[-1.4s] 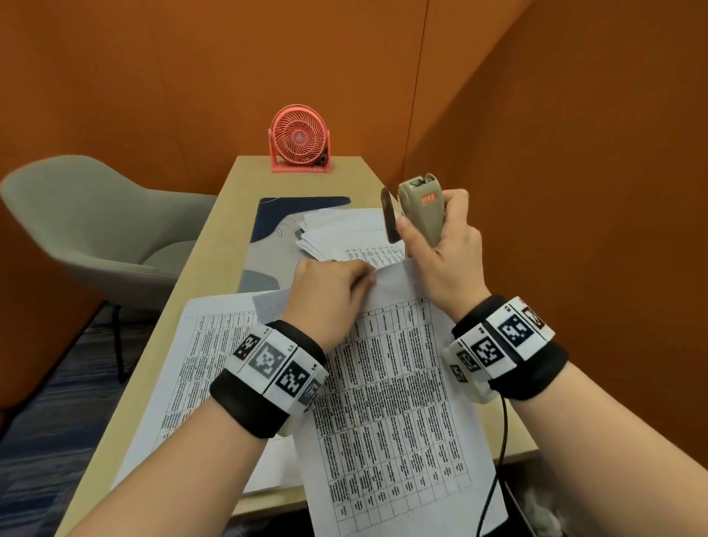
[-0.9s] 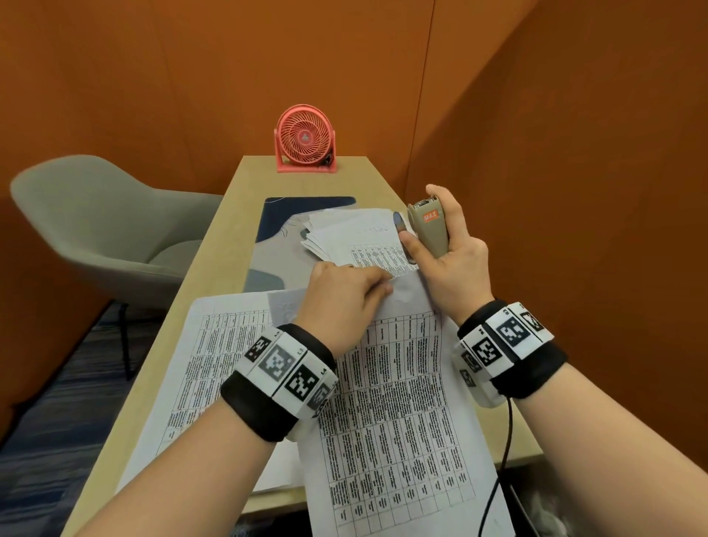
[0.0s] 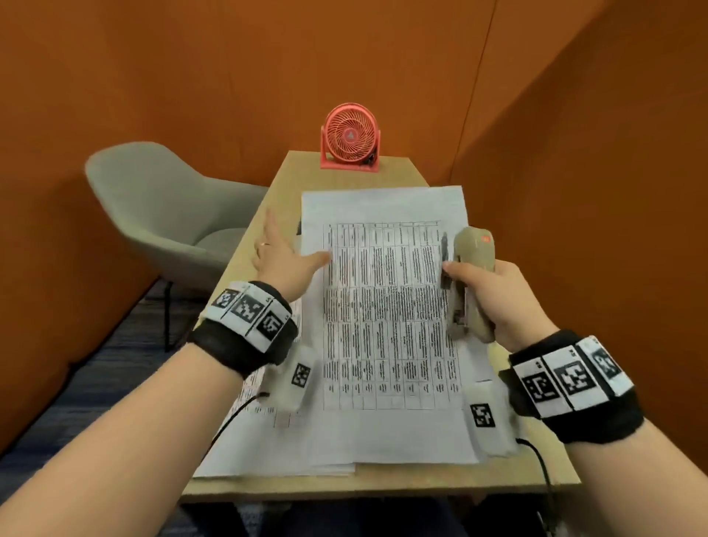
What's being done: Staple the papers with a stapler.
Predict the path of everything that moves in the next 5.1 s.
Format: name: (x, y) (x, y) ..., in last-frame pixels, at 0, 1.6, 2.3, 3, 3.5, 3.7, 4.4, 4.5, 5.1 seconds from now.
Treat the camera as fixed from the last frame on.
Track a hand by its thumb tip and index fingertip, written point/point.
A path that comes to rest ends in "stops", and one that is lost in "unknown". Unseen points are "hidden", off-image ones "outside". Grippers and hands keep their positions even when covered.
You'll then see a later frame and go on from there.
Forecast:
grey-beige stapler: (470, 282) (484, 296) (495, 290) (471, 305) (403, 329) (404, 333) (401, 318) (398, 326) (391, 341)
set of sheets with printed table: (385, 321) (274, 355) stops
set of sheets with printed table: hidden (432, 277) (422, 277) (429, 370) (434, 415) (436, 415) (441, 396) (440, 396) (440, 376)
left hand: (328, 253)/(277, 214) (403, 287)/(394, 285) (384, 288)/(377, 275) (343, 310)/(346, 311) (370, 344)/(382, 338) (378, 337)/(379, 338) (375, 328)/(381, 336) (374, 330)/(380, 341) (370, 341)/(377, 347)
right hand: (443, 264)/(448, 275) (468, 287)/(484, 294) (474, 288)/(482, 294) (456, 325)/(463, 313) (390, 340)/(409, 326) (390, 344)/(411, 330) (375, 328)/(405, 324) (372, 335)/(402, 326) (381, 344)/(397, 335)

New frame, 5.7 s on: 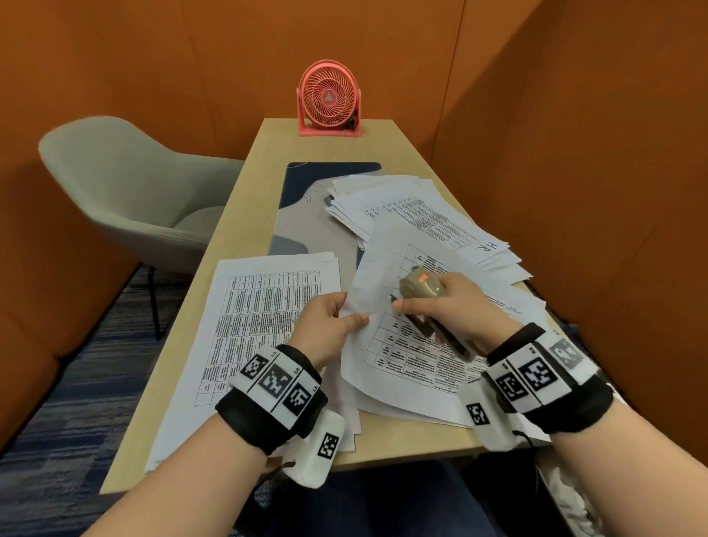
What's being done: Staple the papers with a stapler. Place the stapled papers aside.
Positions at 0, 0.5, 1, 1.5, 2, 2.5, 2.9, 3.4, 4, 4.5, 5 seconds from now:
grey-beige stapler: (429, 304) outside (688, 512) (643, 329) (487, 315) hidden hidden hidden hidden hidden hidden
set of sheets with printed table: (431, 327) (436, 337) (438, 330) (436, 329) (414, 358) (414, 359) (430, 370) (415, 317) (352, 255) (342, 206) (343, 200)
left hand: (366, 318)/(372, 307) (358, 307)/(364, 259) (349, 287)/(374, 247) (368, 254)/(399, 241) (370, 252)/(362, 251) (377, 246)/(368, 243) (383, 261)/(375, 239) (356, 209)/(337, 166) (281, 160)/(276, 146) (268, 117)/(235, 93) (274, 149)/(263, 132)
right hand: (391, 304)/(407, 299) (675, 391)/outside (649, 468)/(671, 486) (622, 319)/(638, 294) (484, 320)/(484, 295) (438, 265)/(439, 265) (432, 267)/(428, 247) (434, 257)/(436, 251) (407, 192)/(403, 183) (407, 165)/(404, 149) (399, 174)/(400, 160)

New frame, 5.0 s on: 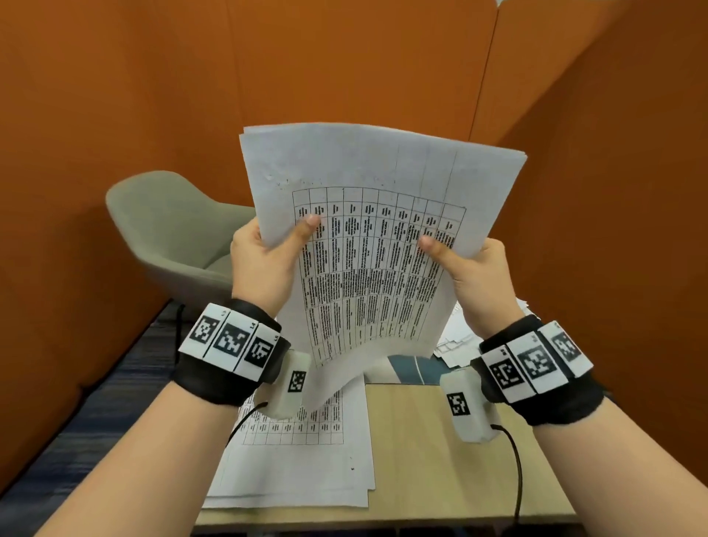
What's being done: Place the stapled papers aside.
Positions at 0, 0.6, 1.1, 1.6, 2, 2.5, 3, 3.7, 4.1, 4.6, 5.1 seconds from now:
grey-beige stapler: hidden hidden hidden (540, 404) (540, 404) (540, 404) (524, 390) (512, 380) (520, 255) (456, 256) (462, 265)
set of sheets with printed table: (371, 260) (413, 264) (423, 258) (420, 259) (429, 265) (417, 366) (414, 405) (428, 407) (440, 414) (443, 423) (462, 435)
left hand: (315, 217)/(309, 204) (332, 356)/(322, 350) (342, 331)/(327, 322) (352, 362)/(340, 350) (340, 362)/(341, 357) (326, 214)/(311, 182) (370, 284)/(360, 266) (386, 300)/(382, 305) (406, 304)/(404, 313) (415, 303)/(408, 320) (433, 315)/(425, 321)
right hand: (421, 240)/(422, 228) (455, 231)/(458, 234) (466, 233)/(469, 231) (464, 232)/(468, 229) (475, 232)/(480, 226) (439, 287)/(432, 279) (410, 330)/(418, 327) (508, 394)/(514, 365) (496, 252)/(502, 244) (431, 266)/(442, 253) (432, 264)/(454, 225)

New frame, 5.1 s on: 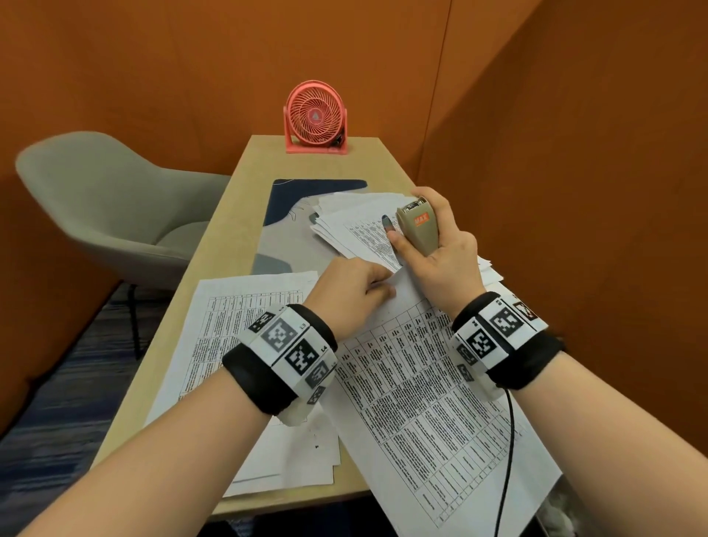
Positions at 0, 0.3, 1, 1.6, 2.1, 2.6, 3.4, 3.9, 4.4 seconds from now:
grey-beige stapler: (417, 227) (437, 212) (391, 271) (298, 339) (415, 275) (467, 281) (471, 312) stops
set of sheets with printed table: (426, 404) (419, 399) (329, 299) (248, 374) (260, 389) stops
set of printed sheets marked HR: (367, 235) (367, 235) (367, 235) (367, 235) (367, 235) (406, 224) (412, 214) (396, 223) (385, 218)
left hand: (394, 283)/(387, 289) (373, 275)/(374, 284) (252, 259)/(195, 226) (195, 347)/(187, 355) (321, 277)/(313, 267) (418, 312)/(403, 296) (411, 251)/(408, 260) (368, 251)/(364, 260) (360, 268)/(355, 268)
right hand: (390, 227)/(413, 182) (403, 215)/(448, 166) (368, 247)/(376, 255) (272, 320)/(292, 325) (399, 258)/(410, 269) (441, 277)/(457, 286) (444, 269)/(442, 240) (425, 260)/(422, 264) (403, 273)/(427, 266)

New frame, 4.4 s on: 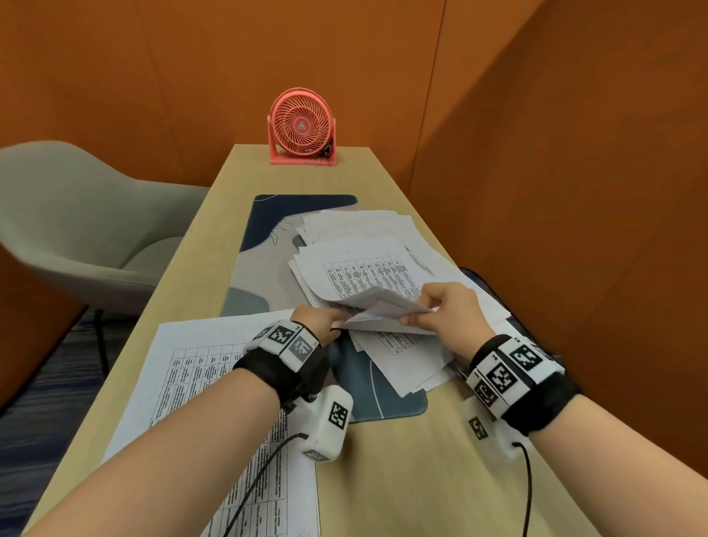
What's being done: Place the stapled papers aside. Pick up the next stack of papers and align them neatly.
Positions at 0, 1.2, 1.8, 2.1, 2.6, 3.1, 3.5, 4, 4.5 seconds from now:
grey-beige stapler: (482, 377) (482, 377) (486, 364) (487, 359) (499, 378) (406, 235) (361, 228) (356, 220) (370, 226)
set of printed sheets marked HR: (376, 282) (372, 328) (392, 381) (380, 355) (368, 319) (378, 274) (376, 262) (373, 268) (395, 282)
left hand: (347, 310)/(341, 312) (282, 307)/(278, 283) (324, 266)/(319, 269) (321, 264)/(318, 265) (308, 241)/(311, 242) (321, 223)/(325, 230) (324, 225)/(335, 228) (335, 232)/(343, 240) (339, 245)/(350, 250)
right hand: (398, 320)/(427, 315) (445, 286)/(439, 262) (435, 294)/(426, 284) (467, 359)/(458, 324) (493, 377)/(486, 334) (387, 236)/(396, 217) (338, 232)/(357, 215) (326, 229)/(346, 208) (341, 233)/(359, 201)

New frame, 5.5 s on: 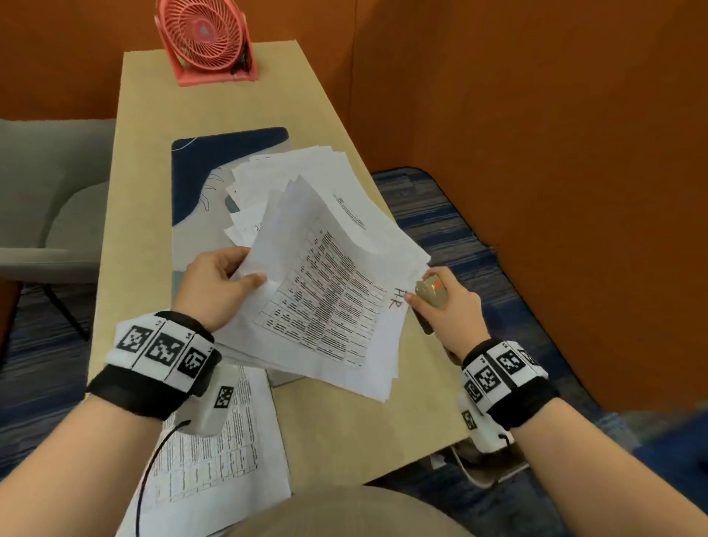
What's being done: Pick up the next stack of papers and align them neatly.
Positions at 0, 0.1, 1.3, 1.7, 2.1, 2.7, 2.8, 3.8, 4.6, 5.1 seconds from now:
grey-beige stapler: (430, 297) (485, 329) (471, 316) (400, 320) (393, 322) (393, 322) (393, 322) hidden hidden hidden
set of printed sheets marked HR: (321, 293) (325, 294) (335, 334) (314, 331) (315, 331) (318, 351) (321, 350) (318, 345) (144, 234) (110, 259)
left hand: (264, 273)/(272, 255) (262, 274)/(273, 259) (278, 269)/(274, 276) (269, 260)/(289, 218) (267, 256)/(293, 211) (270, 271)/(285, 249) (284, 277)/(288, 253) (280, 257)/(292, 236) (31, 223)/outside (21, 257)/outside
right hand: (406, 293)/(420, 278) (461, 324)/(477, 316) (468, 320)/(477, 296) (405, 320)/(403, 286) (347, 242)/(349, 229) (339, 247)/(346, 210) (337, 245)/(337, 219) (311, 252)/(316, 229) (215, 225)/(200, 190) (163, 251)/(169, 217)

